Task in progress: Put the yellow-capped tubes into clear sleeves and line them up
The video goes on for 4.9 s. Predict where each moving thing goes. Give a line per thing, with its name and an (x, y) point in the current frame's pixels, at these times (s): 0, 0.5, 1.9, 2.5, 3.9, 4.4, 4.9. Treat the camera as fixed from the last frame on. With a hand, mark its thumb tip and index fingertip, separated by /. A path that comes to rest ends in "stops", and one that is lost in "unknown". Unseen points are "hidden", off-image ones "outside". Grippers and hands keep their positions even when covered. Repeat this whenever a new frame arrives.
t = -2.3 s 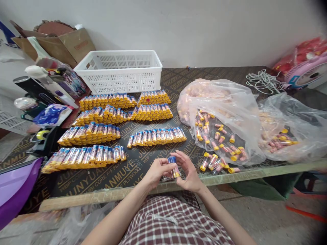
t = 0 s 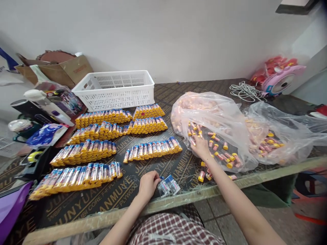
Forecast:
yellow-capped pink tube: hidden (195, 145) (170, 180) (170, 183) (171, 145) stops
clear sleeve with blue end: (163, 184) (162, 176) (169, 176) (170, 178) (170, 144) stops
yellow-capped pink tube: hidden hidden hidden hidden hidden (200, 148) (176, 167)
clear sleeve with blue end: hidden hidden hidden hidden (163, 186) (161, 186) (161, 170)
left hand: (159, 180)/(159, 181) (161, 176)/(156, 171) (171, 173)/(172, 175) (173, 177)/(175, 178) (160, 182)/(157, 183) (157, 181)/(155, 181) (160, 168)/(156, 166)
right hand: (193, 144)/(192, 138) (196, 146)/(194, 142) (176, 187)/(171, 163) (176, 191)/(172, 165) (194, 142)/(196, 137) (201, 151)/(200, 146) (182, 173)/(179, 167)

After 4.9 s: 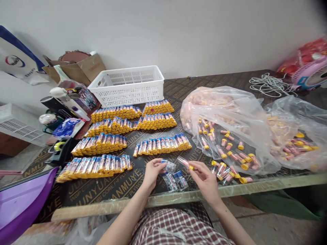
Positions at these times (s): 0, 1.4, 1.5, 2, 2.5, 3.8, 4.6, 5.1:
yellow-capped pink tube: (185, 163) (178, 178) (178, 178) (178, 178) (178, 150) (175, 142) stops
clear sleeve with blue end: (169, 165) (177, 174) (177, 173) (177, 174) (177, 148) (175, 140) stops
yellow-capped pink tube: hidden hidden hidden hidden hidden (203, 151) (182, 163) (176, 168)
clear sleeve with blue end: hidden hidden hidden hidden (169, 180) (170, 174) (166, 160) (167, 163)
left hand: (168, 163)/(164, 161) (180, 173)/(181, 175) (180, 173)/(181, 175) (180, 173)/(181, 175) (172, 169)/(168, 168) (166, 171)/(165, 170) (164, 158)/(162, 160) (161, 156)/(163, 162)
right hand: (191, 170)/(188, 164) (182, 186)/(178, 161) (182, 186)/(178, 161) (183, 186)/(179, 160) (181, 158)/(175, 140) (204, 153)/(204, 149) (188, 170)/(185, 165) (184, 174)/(179, 168)

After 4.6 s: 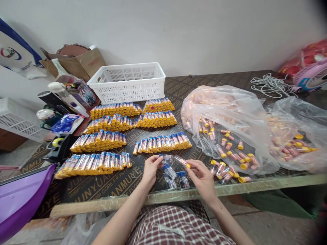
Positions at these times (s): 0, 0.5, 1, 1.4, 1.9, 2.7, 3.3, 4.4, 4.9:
yellow-capped pink tube: (182, 162) (176, 166) (178, 178) (179, 178) (178, 178) hidden hidden hidden hidden
clear sleeve with blue end: (166, 159) (168, 161) (176, 173) (178, 175) (177, 174) hidden hidden hidden hidden
yellow-capped pink tube: hidden hidden hidden hidden hidden hidden (213, 151) (174, 168) (178, 176)
clear sleeve with blue end: hidden hidden hidden hidden hidden (167, 170) (167, 170) (169, 163) (176, 172)
left hand: (164, 157)/(162, 158) (162, 154)/(163, 160) (177, 169)/(178, 171) (180, 172)/(180, 173) (180, 172)/(180, 173) (165, 169)/(163, 165) (162, 166)/(164, 167) (165, 157)/(166, 159) (178, 169)/(178, 172)
right hand: (189, 168)/(186, 163) (184, 173)/(180, 167) (183, 183)/(178, 159) (184, 187)/(178, 161) (184, 188)/(178, 162) (193, 137)/(194, 125) (212, 150)/(209, 144) (182, 175)/(175, 168) (182, 184)/(177, 159)

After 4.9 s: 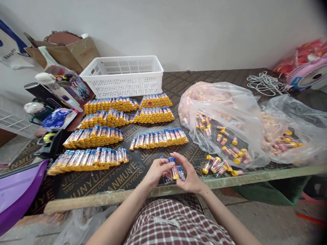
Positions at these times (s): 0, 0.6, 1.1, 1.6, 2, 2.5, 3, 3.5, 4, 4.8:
yellow-capped pink tube: (174, 171) (174, 171) (160, 135) (162, 137) (162, 137) (162, 137) (162, 137) hidden hidden hidden
clear sleeve with blue end: (173, 167) (173, 167) (160, 133) (162, 136) (162, 136) (162, 136) (162, 136) hidden hidden hidden
yellow-capped pink tube: (211, 158) (211, 158) (211, 158) (211, 157) (205, 149) (182, 156) (171, 162) (176, 161) (181, 160) (169, 163)
clear sleeve with blue end: hidden hidden (164, 164) (164, 164) (164, 161) (167, 164) (164, 160) (165, 160) (152, 156) (163, 157)
left hand: (175, 164)/(175, 167) (177, 165)/(175, 168) (166, 131)/(159, 128) (161, 161)/(157, 161) (160, 161)/(157, 161) (165, 162)/(160, 162) (161, 157)/(163, 158) (162, 158)/(156, 159) (148, 154)/(146, 151) (158, 150)/(158, 154)
right hand: (179, 178)/(174, 154) (178, 179)/(176, 154) (186, 167)/(191, 148) (210, 156)/(211, 156) (207, 153)/(202, 147) (184, 159)/(183, 156) (174, 163)/(170, 160) (172, 164)/(167, 158) (180, 161)/(176, 158) (177, 170)/(172, 164)

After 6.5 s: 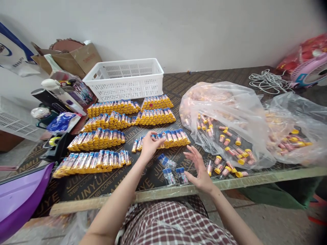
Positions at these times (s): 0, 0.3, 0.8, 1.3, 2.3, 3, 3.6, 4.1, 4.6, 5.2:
yellow-capped pink tube: (209, 168) (209, 168) (209, 167) (199, 162) (174, 166) (178, 174) (178, 175) (156, 137) hidden hidden
clear sleeve with blue end: (168, 163) (168, 163) (169, 162) (166, 159) (168, 160) (177, 170) (177, 170) (156, 136) hidden hidden
yellow-capped pink tube: hidden hidden hidden (217, 162) (217, 162) (217, 162) (217, 162) (217, 162) (218, 160) (196, 157)
left hand: (167, 140)/(160, 136) (163, 133)/(158, 131) (166, 162)/(159, 160) (165, 160)/(163, 162) (164, 154)/(165, 158) (179, 168)/(178, 170) (180, 169)/(179, 171) (160, 134)/(153, 133) (164, 160)/(158, 158) (168, 160)/(163, 156)
right hand: (186, 171)/(191, 148) (196, 166)/(197, 153) (206, 166)/(209, 161) (201, 166)/(199, 158) (182, 172)/(175, 166) (181, 181)/(177, 158) (181, 182)/(179, 157) (188, 172)/(192, 152) (212, 157)/(219, 155) (192, 159)/(192, 153)

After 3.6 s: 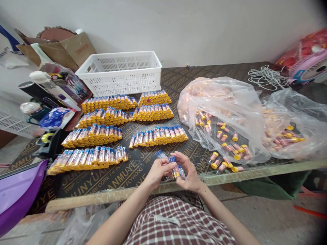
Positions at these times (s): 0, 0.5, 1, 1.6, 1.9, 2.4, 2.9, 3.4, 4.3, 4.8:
yellow-capped pink tube: (175, 170) (153, 133) hidden hidden hidden hidden hidden hidden hidden hidden
clear sleeve with blue end: (174, 166) (153, 132) hidden hidden hidden hidden hidden hidden hidden hidden
yellow-capped pink tube: (214, 158) (214, 158) (214, 155) (193, 153) (179, 156) (174, 161) (171, 164) (176, 170) (175, 170) (148, 140)
clear sleeve with blue end: (161, 156) (161, 156) (161, 157) (162, 156) (162, 153) (164, 155) (167, 157) (175, 166) (174, 166) (146, 138)
left hand: (177, 165)/(176, 167) (157, 129)/(151, 129) (161, 155)/(156, 154) (165, 156)/(160, 152) (161, 150)/(160, 153) (160, 148)/(161, 153) (169, 155)/(169, 156) (178, 164)/(178, 168) (178, 164)/(178, 168) (156, 137)/(152, 139)
right hand: (178, 177)/(176, 153) (185, 167)/(189, 148) (209, 153)/(216, 151) (190, 155)/(189, 149) (184, 164)/(182, 158) (179, 168)/(176, 161) (178, 170)/(174, 161) (181, 179)/(175, 155) (180, 178)/(178, 154) (183, 168)/(193, 145)

